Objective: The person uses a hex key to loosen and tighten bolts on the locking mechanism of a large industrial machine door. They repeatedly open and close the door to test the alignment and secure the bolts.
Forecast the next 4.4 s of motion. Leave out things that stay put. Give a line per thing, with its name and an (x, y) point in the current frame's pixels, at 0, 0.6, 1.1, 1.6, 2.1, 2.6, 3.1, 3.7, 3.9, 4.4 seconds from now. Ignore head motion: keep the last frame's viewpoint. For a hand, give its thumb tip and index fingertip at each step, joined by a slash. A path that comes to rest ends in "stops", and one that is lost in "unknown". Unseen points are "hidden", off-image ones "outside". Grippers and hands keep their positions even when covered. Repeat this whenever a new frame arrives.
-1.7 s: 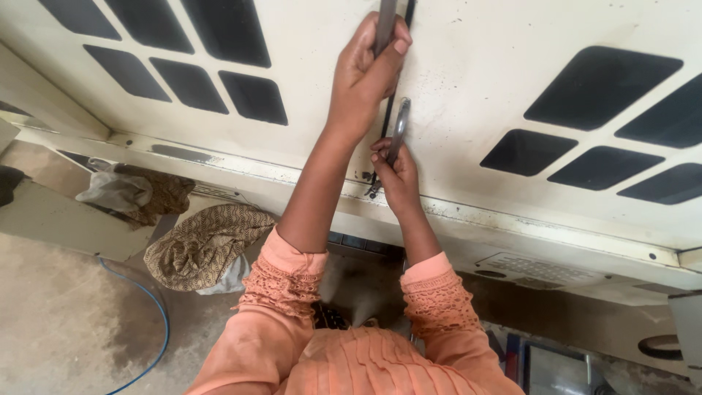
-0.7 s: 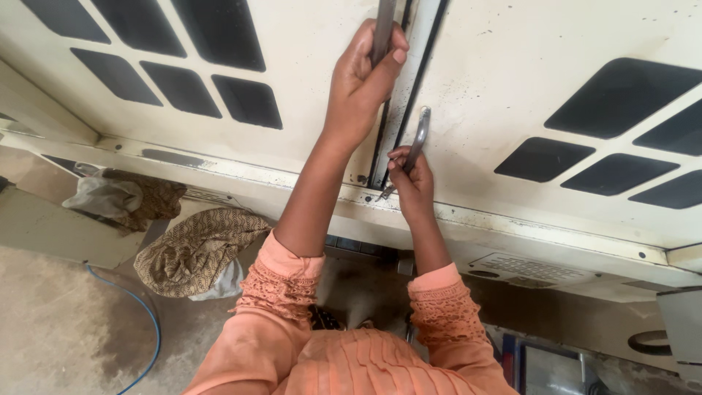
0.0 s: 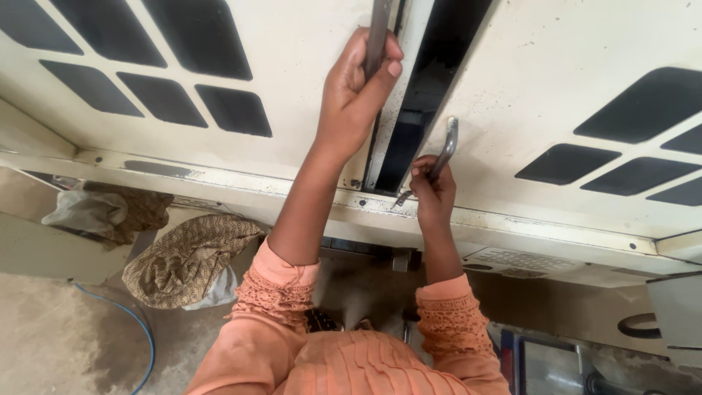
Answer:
cream sliding machine door with short handle: (581, 129) (584, 104) (577, 95) (588, 78) (573, 80) stops
left hand: (399, 65)/(397, 58) (403, 64)/(402, 56) (403, 78)/(403, 56) (385, 76)/(384, 55) (373, 78)/(376, 50) (371, 81)/(377, 51) (362, 85)/(370, 54) stops
right hand: (415, 171)/(417, 164) (422, 166)/(423, 156) (445, 160)/(438, 153) (450, 164)/(444, 168) (452, 161)/(445, 166) (453, 164)/(448, 167) (448, 165)/(443, 171) (448, 164)/(438, 169) (445, 163)/(435, 170) (442, 164)/(432, 171)

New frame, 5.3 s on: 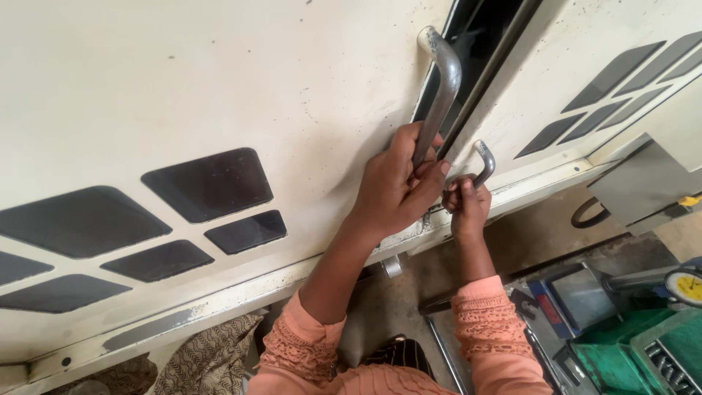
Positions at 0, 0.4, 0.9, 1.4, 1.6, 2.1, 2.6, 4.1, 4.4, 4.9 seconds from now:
cream sliding machine door with short handle: (576, 82) (576, 82) (576, 82) (576, 82) (576, 82) (576, 82) (576, 82) (576, 82) (576, 82) (579, 97)

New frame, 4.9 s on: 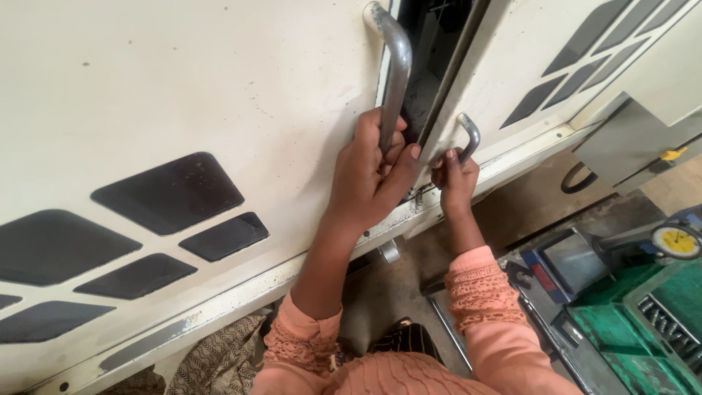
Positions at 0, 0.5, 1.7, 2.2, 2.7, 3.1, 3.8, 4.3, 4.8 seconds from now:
cream sliding machine door with long handle: (181, 151) (178, 149) (107, 323) hidden hidden hidden hidden outside outside
cream sliding machine door with short handle: (551, 59) (567, 56) (627, 46) hidden hidden hidden hidden hidden hidden
steel rod: hidden hidden hidden hidden hidden (695, 314) (494, 282) (355, 211) (187, 123)
steel rod: hidden hidden hidden hidden hidden (700, 320) (489, 300) (312, 328) outside
left hand: (413, 148)/(398, 123) (398, 140)/(388, 126) (67, 339)/(76, 329) (308, 207)/(304, 199) (467, 199)/(470, 191) (457, 227)/(461, 216) (531, 318)/(514, 289) (299, 345)/(283, 320) (144, 358)/(122, 345)
right hand: (452, 150)/(442, 166) (474, 135)/(467, 146) (542, 111)/(534, 126) (543, 268)/(543, 250) (684, 297)/(676, 281) outside/(696, 313) (515, 313)/(500, 299) (317, 315)/(298, 311) (188, 126)/(184, 127)

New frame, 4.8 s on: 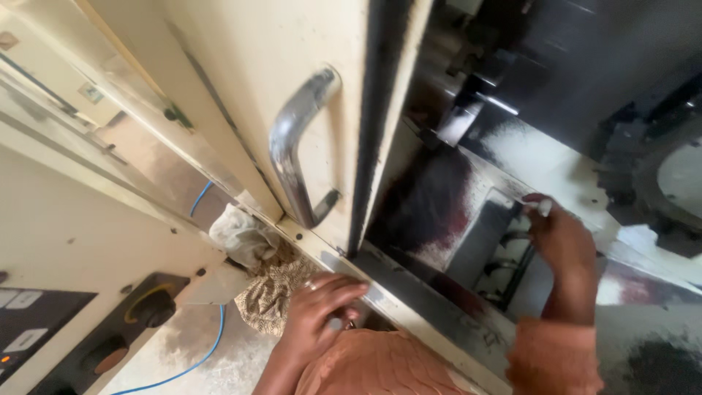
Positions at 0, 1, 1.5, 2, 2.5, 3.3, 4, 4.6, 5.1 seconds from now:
steel rod: (537, 205) (678, 203) (666, 179) (647, 149) (603, 122) hidden hidden hidden hidden
steel rod: (337, 324) (451, 306) (461, 315) (458, 318) (430, 310) outside outside hidden hidden
machined steel rod: (497, 104) (610, 217) (606, 203) (574, 183) (530, 166) outside outside hidden hidden
left hand: (363, 308)/(366, 286) (461, 307)/(465, 298) (474, 319)/(485, 308) (484, 320)/(492, 311) (457, 313)/(462, 305) outside outside outside outside
right hand: (536, 208)/(530, 203) outside/(692, 225) outside/(696, 193) (685, 161)/(674, 132) (634, 135)/(620, 117) outside outside outside outside

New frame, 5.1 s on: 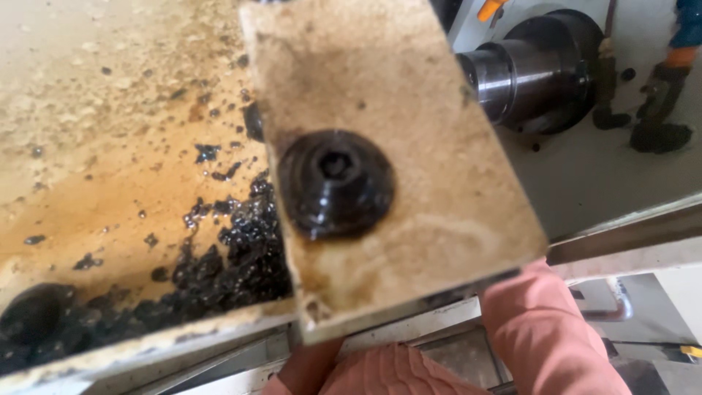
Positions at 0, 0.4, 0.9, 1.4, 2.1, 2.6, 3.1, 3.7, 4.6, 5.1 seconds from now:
cream sliding machine door with short handle: (664, 280) (664, 280) (664, 280) (664, 280) (664, 280) (559, 209) (459, 217) (446, 252) (328, 277) (352, 316)
machined steel rod: hidden hidden (358, 283) (344, 275) (337, 250) (238, 331) outside outside outside outside
machined steel rod: hidden hidden hidden hidden hidden (209, 335) outside outside outside outside
left hand: (342, 239)/(355, 241) (338, 237)/(351, 238) (334, 241)/(347, 242) (329, 232)/(342, 235) (335, 231)/(343, 236) (240, 316)/(240, 319) outside outside outside unknown
right hand: (457, 163)/(483, 140) (445, 128)/(467, 101) (415, 142)/(426, 108) (394, 133)/(388, 101) (358, 106)/(342, 83) (511, 243)/(543, 230) (456, 223)/(473, 212) (368, 271)/(402, 253) (319, 288)/(358, 251) (294, 342)/(338, 280)

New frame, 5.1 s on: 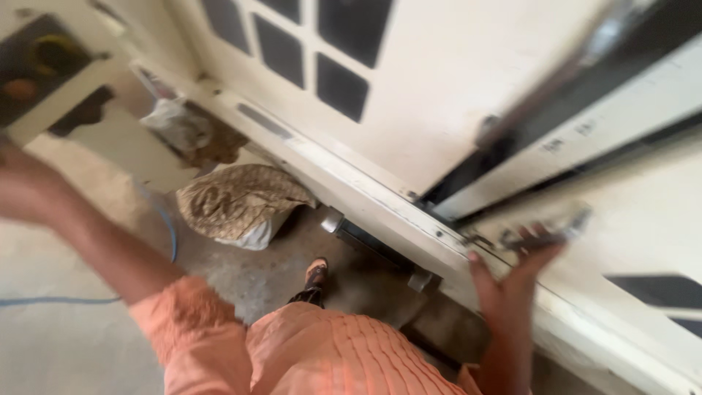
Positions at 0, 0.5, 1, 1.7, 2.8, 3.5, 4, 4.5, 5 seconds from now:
cream sliding machine door with long handle: (373, 71) (373, 71) (386, 23) (618, 274) stops
cream sliding machine door with short handle: (625, 247) outside outside outside hidden hidden hidden hidden hidden
machined steel rod: (166, 147) (378, 148) (455, 160) outside outside outside outside outside outside
machined steel rod: (146, 145) (372, 127) (447, 121) outside (536, 339) (537, 337) (536, 334) (545, 345) (544, 343)
right hand: (474, 256)/(564, 238) (467, 272)/(521, 229) (448, 268)/(519, 231) outside/(445, 385) outside outside outside outside outside

